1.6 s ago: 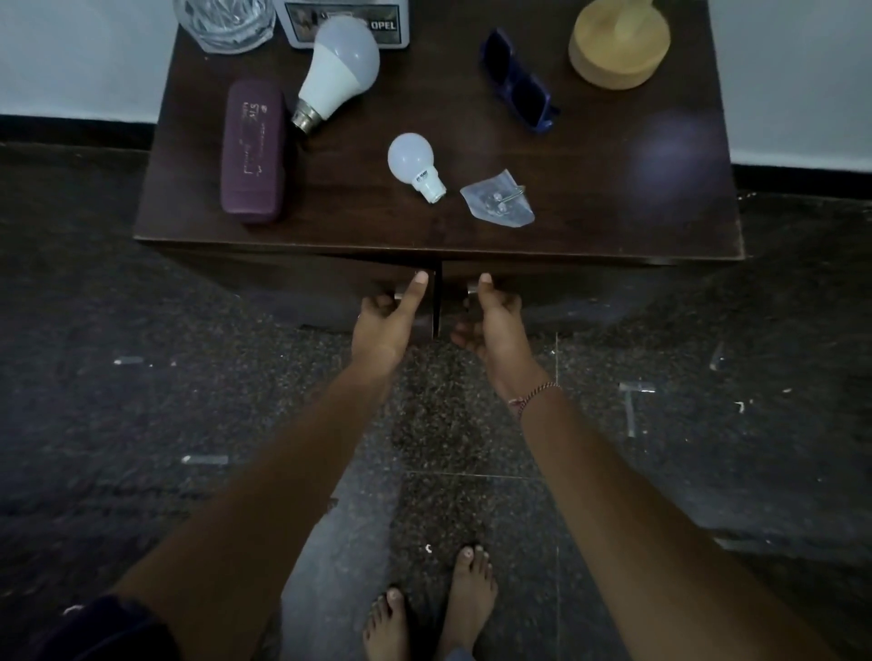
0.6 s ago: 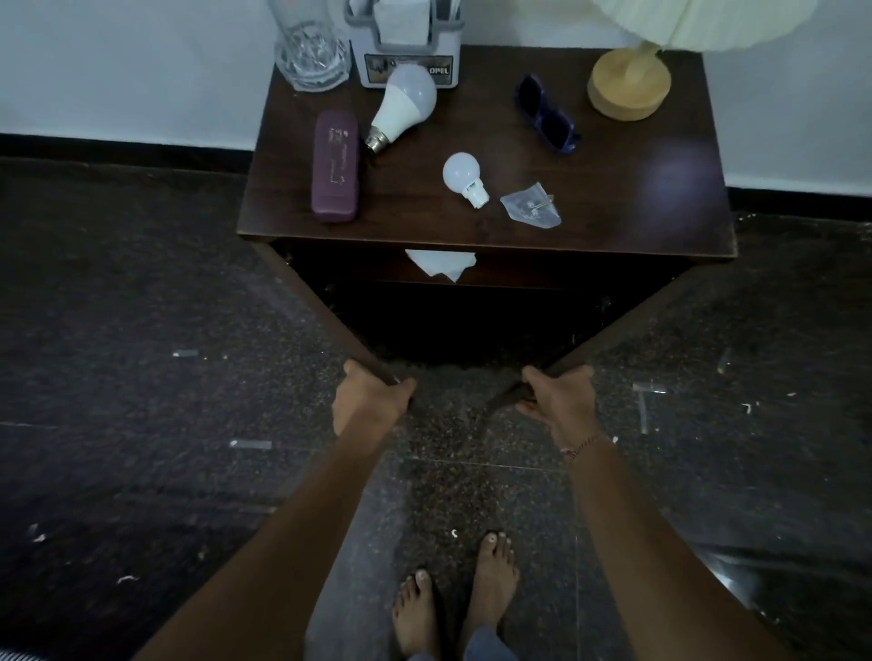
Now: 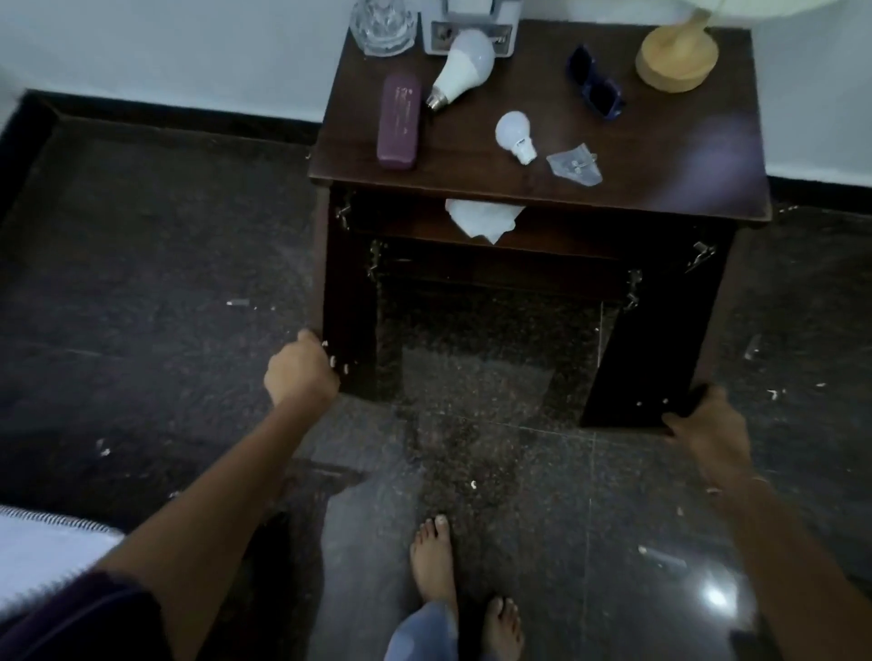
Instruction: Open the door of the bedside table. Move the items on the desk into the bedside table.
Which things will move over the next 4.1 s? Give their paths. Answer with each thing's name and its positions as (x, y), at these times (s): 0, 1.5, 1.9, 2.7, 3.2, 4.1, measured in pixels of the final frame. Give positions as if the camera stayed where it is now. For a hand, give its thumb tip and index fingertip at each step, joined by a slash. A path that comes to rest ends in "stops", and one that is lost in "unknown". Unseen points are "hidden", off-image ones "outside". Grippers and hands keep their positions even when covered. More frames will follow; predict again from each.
dark wooden cabinet door (left leaf): (346, 300) (325, 289) stops
dark wooden cabinet door (right leaf): (661, 341) (680, 332) stops
small clear plastic bag: (575, 166) (575, 166) (575, 166) (573, 167) (572, 181) (528, 225)
left hand: (322, 368)/(305, 347) (449, 311)/(431, 265) (561, 172)/(549, 156) unknown
right hand: (666, 418)/(695, 406) (634, 315)/(653, 269) (617, 190)/(627, 169) (597, 174)/(595, 174) (587, 185)/(594, 192) (540, 227)/(541, 232)

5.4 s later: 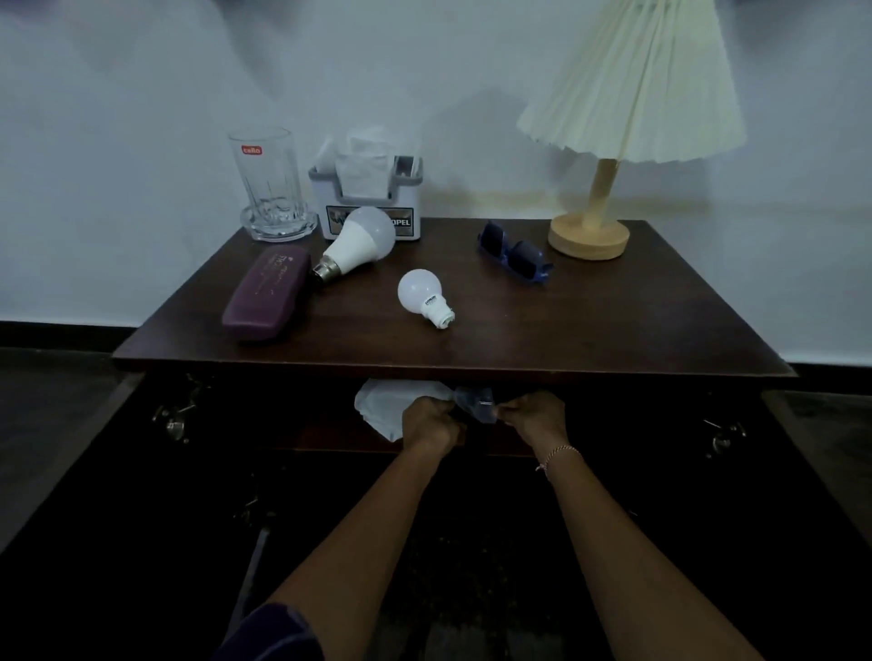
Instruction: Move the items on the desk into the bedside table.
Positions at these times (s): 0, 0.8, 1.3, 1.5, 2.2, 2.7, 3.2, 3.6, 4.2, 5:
small white light bulb: (425, 297) (425, 297) (425, 297) (425, 297) (392, 338) (317, 441) (319, 414) (327, 403) (317, 403) (317, 403)
left hand: (464, 423)/(467, 407) (436, 437)/(448, 427) (422, 356)/(432, 348) (392, 287)/(395, 267) (369, 336)/(355, 307) (296, 449)/(288, 428) (297, 426)/(311, 409) (303, 415)/(314, 400) (299, 443)/(314, 420) (351, 290)/(329, 280)
right hand: (495, 409)/(499, 409) (496, 424)/(493, 413) (487, 342)/(479, 331) (465, 324)/(457, 324) (435, 354)/(433, 344) (356, 451)/(345, 437) (350, 420)/(344, 420) (359, 411)/(351, 401) (368, 430)/(368, 414) (402, 292)/(389, 259)

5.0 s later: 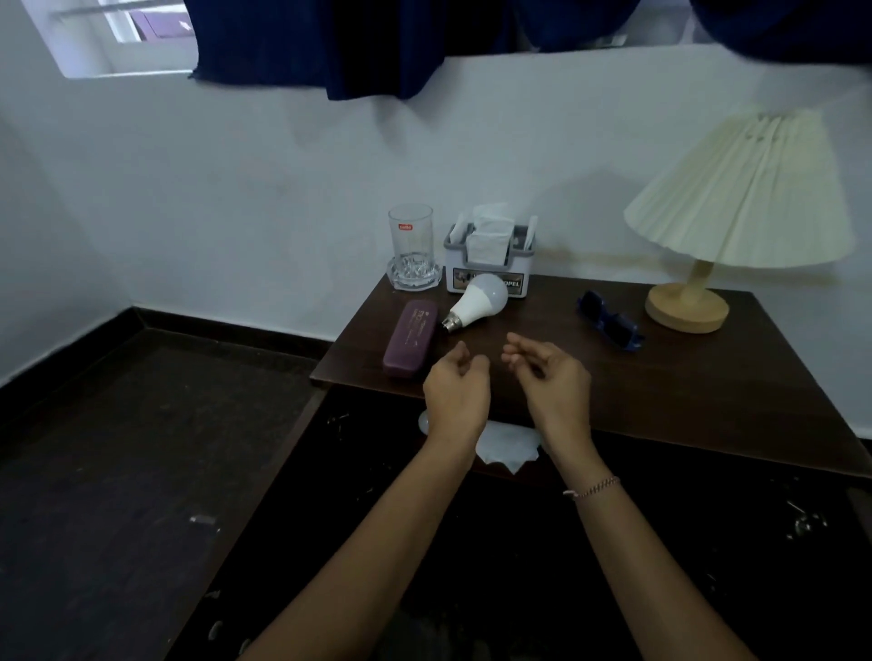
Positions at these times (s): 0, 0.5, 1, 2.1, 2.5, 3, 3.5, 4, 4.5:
large white light bulb with metal base: (478, 300) (478, 300) (479, 299) (520, 325) (523, 328) (531, 334) (562, 378) (613, 457) (629, 505)
left hand: (480, 357)/(461, 342) (488, 333)/(476, 327) (479, 331)/(468, 326) (473, 354)/(471, 329) (477, 357)/(480, 340) (478, 347)/(479, 331) (492, 384)/(502, 379) (527, 458)/(553, 474) (554, 486)/(576, 495)
right hand: (515, 358)/(508, 332) (509, 305)/(521, 283) (508, 304)/(505, 284) (524, 343)/(549, 315) (528, 339)/(555, 317) (563, 335)/(572, 324) (600, 378)/(604, 365) (657, 452)/(665, 438) (669, 514)/(668, 503)

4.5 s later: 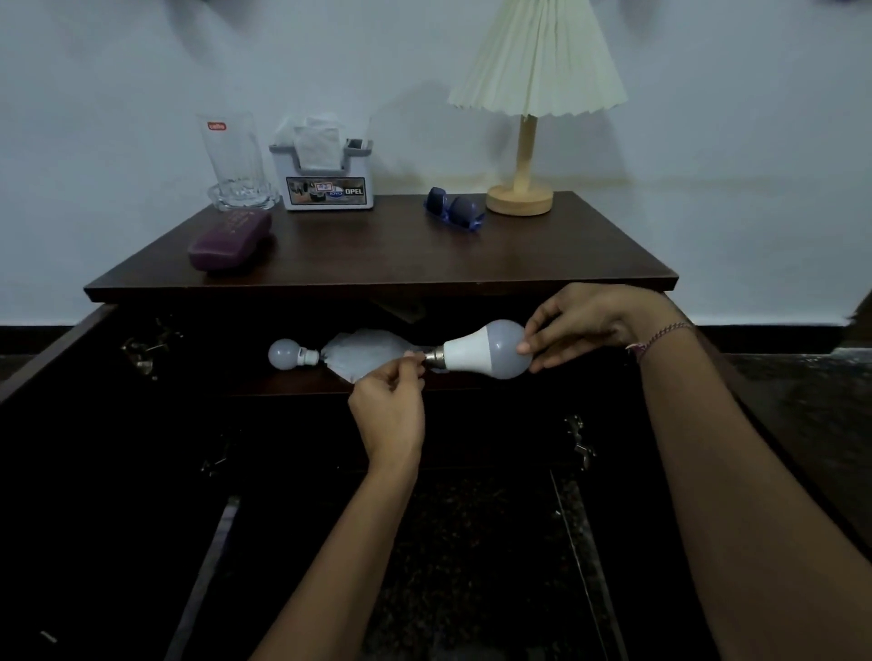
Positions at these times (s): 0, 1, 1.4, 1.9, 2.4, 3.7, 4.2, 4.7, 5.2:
large white light bulb with metal base: (484, 350) (499, 343) (498, 339) (486, 342) stops
purple glasses case: (230, 240) (230, 240) (230, 240) (230, 240) (230, 240) (391, 250) (377, 249) (361, 254) (389, 252)
left hand: (409, 352)/(430, 352) (460, 341)/(465, 354) (462, 344)/(471, 365) (427, 345)/(444, 354) (246, 237)/(187, 192) (349, 268)/(350, 238) (346, 254)/(340, 231) (339, 252)/(330, 228) (337, 273)/(324, 215)
right hand: (522, 351)/(521, 344) (516, 349)/(526, 339) (513, 350)/(529, 335) (485, 363)/(499, 348) (418, 331)/(420, 334) (409, 262)/(409, 218) (384, 245)/(394, 214) (375, 228)/(394, 222) (383, 186)/(395, 214)

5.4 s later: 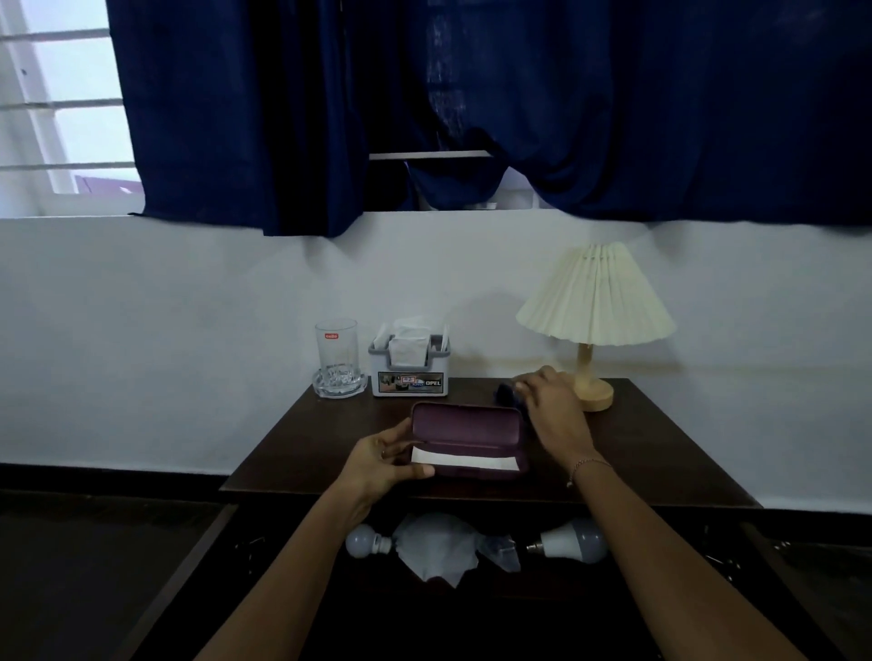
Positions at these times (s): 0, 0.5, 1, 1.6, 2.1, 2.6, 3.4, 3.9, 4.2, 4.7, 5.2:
purple glasses case: (467, 442) (468, 441) (465, 440) (462, 439) (460, 438) (461, 437) (464, 433) (462, 440) (464, 442) (467, 462) (478, 570)
blue sunglasses: (510, 395) (522, 400) (524, 389) (459, 440) (457, 445) (461, 449) (458, 439) hidden hidden hidden hidden
left hand: (429, 480)/(418, 423) (428, 480)/(414, 425) (430, 480)/(412, 427) (430, 475)/(411, 425) (431, 474)/(412, 424) (430, 472)/(411, 422) (427, 447)/(407, 418) (430, 442)/(423, 416) (430, 444)/(423, 424) (430, 467)/(421, 446) (439, 594)/(430, 553)
right hand: (521, 383)/(515, 382) (532, 418)/(524, 408) (534, 423)/(538, 392) (499, 451)/(484, 439) (490, 456)/(481, 448) (479, 473)/(515, 387) (489, 466)/(497, 401) (489, 465)/(490, 426) (490, 465)/(490, 426) (495, 485)/(498, 447) (516, 598)/(514, 558)

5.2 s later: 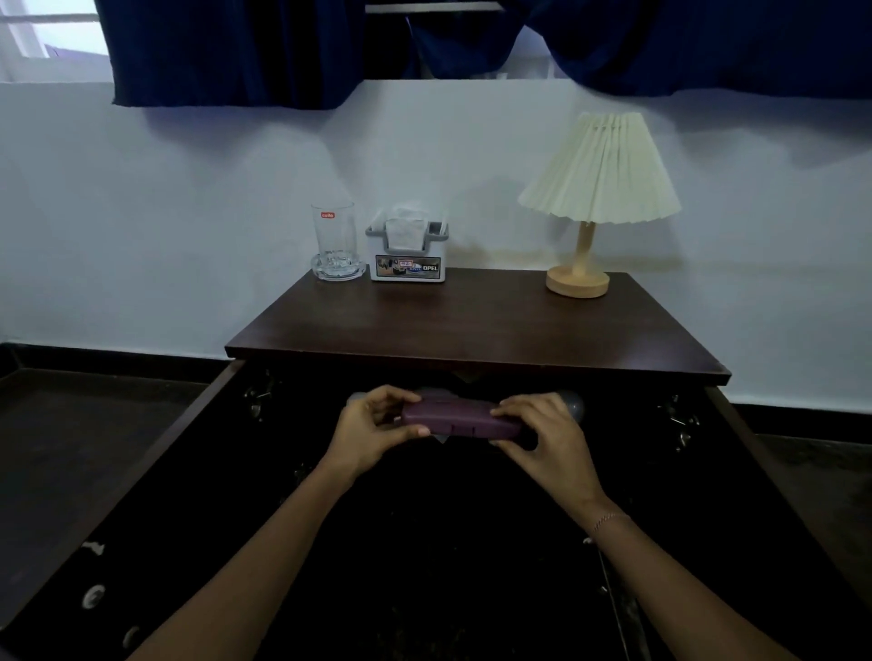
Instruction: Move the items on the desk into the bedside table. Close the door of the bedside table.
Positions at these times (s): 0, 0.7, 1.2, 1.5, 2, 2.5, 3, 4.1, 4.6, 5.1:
dark wooden cabinet door (left leaf): (170, 525) (170, 525) (170, 525) (170, 525) (170, 525) (204, 518) (230, 506) (340, 422) (340, 416) hidden
dark wooden cabinet door (right leaf): (743, 538) (743, 538) (743, 538) (743, 538) (743, 538) (735, 562) (702, 562) (608, 424) (588, 406) hidden
purple glasses case: (461, 417) (472, 430) (466, 413) (472, 412) (469, 402) (469, 402) (469, 402) hidden hidden hidden
left hand: (425, 437)/(418, 404) (445, 445)/(441, 419) (439, 422)/(435, 397) (444, 426)/(434, 388) (369, 475)/(363, 418) (146, 559)/(164, 452) (159, 560)/(115, 551) (429, 404)/(425, 457) (420, 438)/(424, 441) (435, 340)/(420, 298)
right hand: (494, 442)/(494, 410) (503, 453)/(496, 425) (506, 432)/(492, 410) (500, 432)/(495, 406) (591, 510)/(585, 476) outside/(793, 515) (726, 590)/(736, 595) (491, 396)/(483, 455) (495, 419)/(483, 436) (539, 417)/(517, 405)

